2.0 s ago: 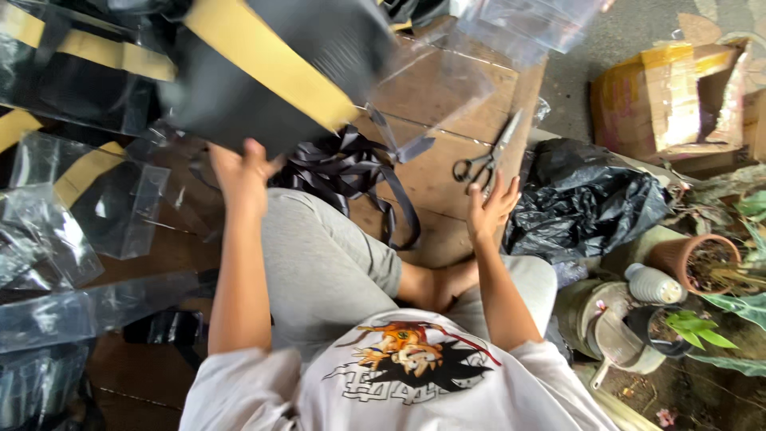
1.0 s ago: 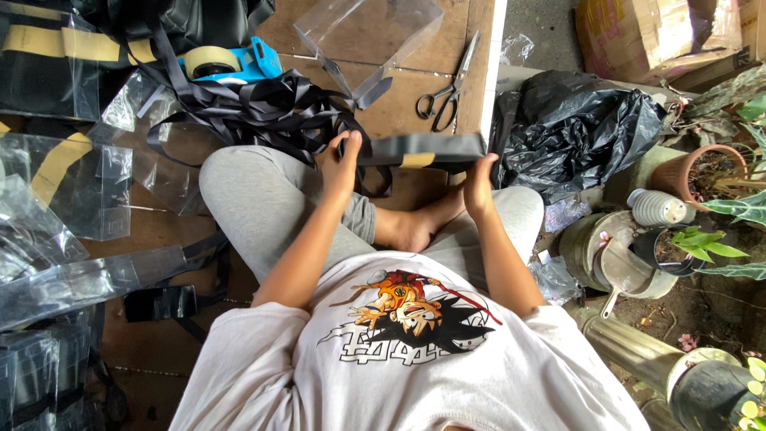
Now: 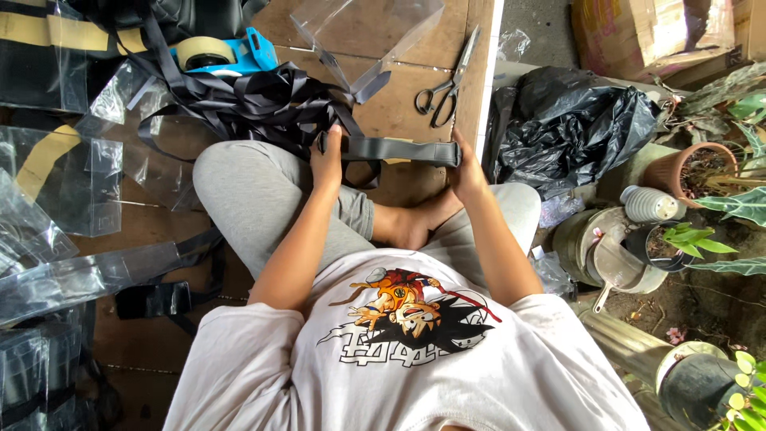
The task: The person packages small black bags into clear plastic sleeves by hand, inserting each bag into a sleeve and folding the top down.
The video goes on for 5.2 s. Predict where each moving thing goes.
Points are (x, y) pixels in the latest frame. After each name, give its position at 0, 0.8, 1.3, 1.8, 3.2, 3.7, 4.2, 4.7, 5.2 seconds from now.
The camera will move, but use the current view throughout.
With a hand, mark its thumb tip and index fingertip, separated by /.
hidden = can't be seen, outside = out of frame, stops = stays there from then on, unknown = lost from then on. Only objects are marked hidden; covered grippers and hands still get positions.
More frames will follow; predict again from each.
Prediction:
black zippered bag with tan paper band: (395, 151) (392, 127) (398, 134) (409, 141) (410, 132) (424, 128) (412, 127) (372, 130) (382, 127)
left hand: (339, 120)/(319, 130) (320, 99)/(311, 124) (328, 105)/(314, 121) (350, 108)/(330, 120) (343, 132)/(297, 83) (343, 144)/(321, 99) (368, 207)/(338, 156) (375, 243)/(360, 217) (383, 237)/(363, 196)
right hand: (452, 131)/(446, 123) (440, 149)/(447, 137) (437, 155)/(450, 150) (469, 115)/(453, 129) (503, 161)/(503, 103) (501, 174)/(522, 107) (537, 174)/(526, 137) (490, 180)/(499, 123) (505, 170)/(499, 138)

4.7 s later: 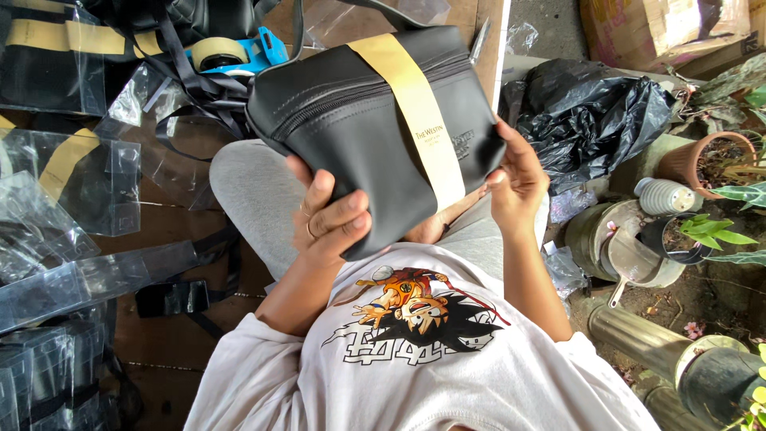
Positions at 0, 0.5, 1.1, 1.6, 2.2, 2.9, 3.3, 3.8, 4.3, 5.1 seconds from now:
black zippered bag with tan paper band: (381, 134) (391, 131) (416, 155) (406, 166) (423, 154) (418, 151) (413, 157) (397, 152) (398, 156) (401, 150)
left hand: (386, 245)/(371, 219) (394, 239)/(374, 198) (363, 150)/(347, 124) (378, 143)/(353, 128) (396, 179)/(386, 148) (366, 159)/(342, 117) (356, 140)/(335, 123) (340, 128)/(330, 138) (352, 125)/(336, 126) (351, 119)/(343, 118)
right hand: (499, 180)/(506, 124) (513, 170)/(506, 138) (468, 142)/(491, 130) (441, 155)/(464, 149) (503, 150)/(484, 147) (492, 176)/(489, 139) (483, 149)/(485, 140) (446, 141)/(456, 142) (450, 152)/(454, 146) (461, 154)/(454, 133)

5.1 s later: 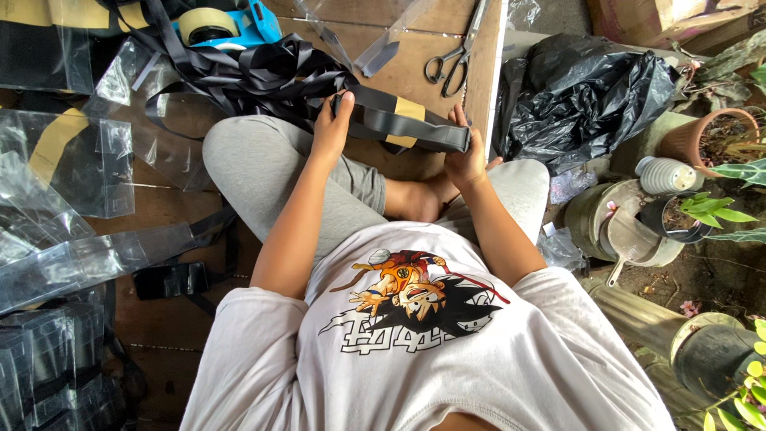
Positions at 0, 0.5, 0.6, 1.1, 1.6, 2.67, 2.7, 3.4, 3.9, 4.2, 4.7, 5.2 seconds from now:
black zippered bag with tan paper band: (403, 122) (409, 119) (410, 119) (406, 113) (400, 130) (415, 128) (415, 128) (418, 130) (409, 124) (413, 83) (424, 159) (409, 195)
left hand: (352, 87)/(343, 88) (346, 94)/(339, 105) (344, 96)/(338, 105) (350, 94)/(337, 91) (367, 104)/(334, 101) (387, 128)/(353, 113) (387, 129)/(353, 113) (373, 132)/(361, 117) (370, 121)/(362, 113) (343, 115)/(334, 120) (242, 180)/(293, 97) (350, 230)/(336, 72)
right hand: (466, 127)/(458, 105) (440, 136)/(497, 102) (444, 132)/(473, 111) (438, 133)/(444, 114) (429, 145)/(435, 105) (401, 176)/(391, 152) (398, 168)/(390, 142) (377, 168)/(400, 106) (401, 142)/(405, 117) (448, 154)/(512, 118) (491, 141)/(513, 64) (525, 144)/(487, 79)

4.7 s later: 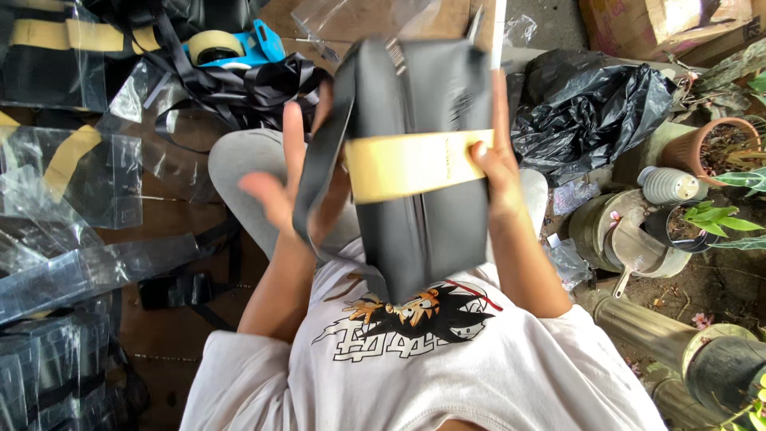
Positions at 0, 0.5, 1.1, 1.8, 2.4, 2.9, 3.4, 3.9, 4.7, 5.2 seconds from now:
black zippered bag with tan paper band: (416, 165) (402, 198) (406, 202) (419, 217) (402, 185) (365, 224) (349, 248) (343, 254) (348, 242) (391, 167)
left hand: (244, 183)/(291, 107) (344, 228)/(329, 83) (352, 225)/(348, 82) (333, 191)/(376, 104) (316, 116)/(379, 53) (439, 150)/(451, 115) (421, 194)/(440, 152) (422, 215)/(431, 174) (410, 196)/(428, 134) (295, 151)/(296, 144)
right hand: (477, 146)/(498, 76) (512, 150)/(475, 91) (499, 136)/(465, 64) (530, 93)/(482, 98) (469, 91)/(444, 73) (489, 132)/(432, 103) (534, 161)/(479, 98) (440, 188)/(418, 156) (395, 195)/(396, 143) (449, 152)/(480, 135)

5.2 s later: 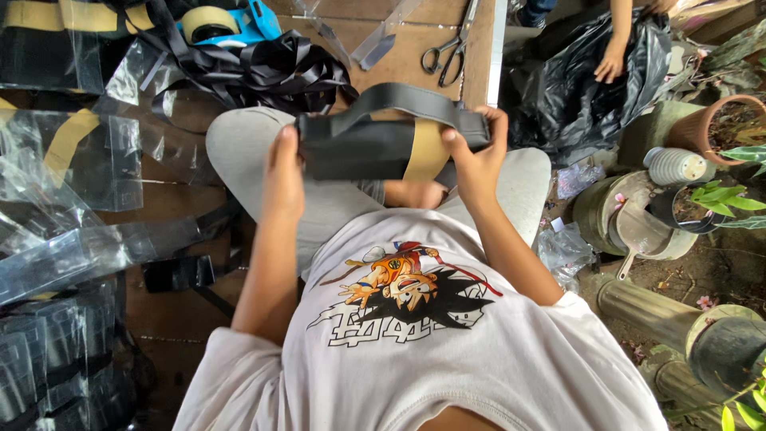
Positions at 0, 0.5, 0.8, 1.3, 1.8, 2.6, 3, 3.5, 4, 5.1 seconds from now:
black zippered bag with tan paper band: (389, 146) (418, 116) (405, 110) (407, 116) (413, 114) (433, 130) (445, 125) (441, 128) (434, 127) (445, 126)
left hand: (291, 129)/(292, 125) (390, 104)/(350, 94) (370, 104)/(333, 99) (386, 116)/(355, 107) (368, 123)/(356, 95) (392, 145)/(397, 130) (425, 149)/(403, 160) (415, 145)/(398, 152) (403, 132)/(380, 138) (408, 133)/(392, 145)
right hand: (447, 128)/(479, 110) (459, 116)/(493, 91) (435, 111)/(475, 80) (414, 115)/(436, 77) (454, 84)/(478, 58) (452, 85)/(461, 54) (494, 112)/(503, 53) (468, 103)/(487, 87) (465, 111)/(486, 90) (433, 116)/(415, 86)

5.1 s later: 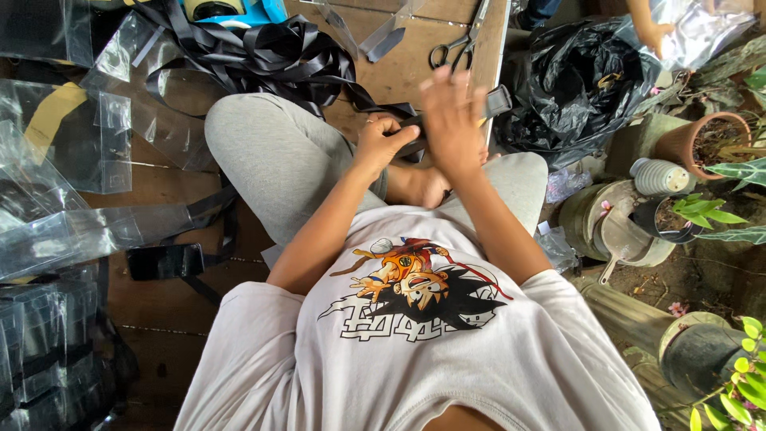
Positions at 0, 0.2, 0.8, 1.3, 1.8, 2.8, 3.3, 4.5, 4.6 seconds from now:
black zippered bag with tan paper band: (452, 125) (450, 118) (439, 118) (438, 121) (421, 122) (418, 134) (417, 135) (415, 120) (416, 120)
left hand: (415, 129)/(398, 140) (413, 133)/(394, 143) (412, 130)/(394, 142) (404, 133)/(390, 140) (393, 104)/(384, 106) (384, 114)/(368, 123) (383, 123)/(364, 127) (387, 116)/(373, 125) (387, 121)/(375, 127)
right hand: (441, 114)/(426, 82) (422, 114)/(412, 97) (466, 75)/(484, 50) (471, 93)/(471, 66) (458, 100)/(483, 85) (510, 110)/(471, 101) (447, 142)/(489, 81) (399, 131)/(468, 82) (404, 133)/(469, 82)

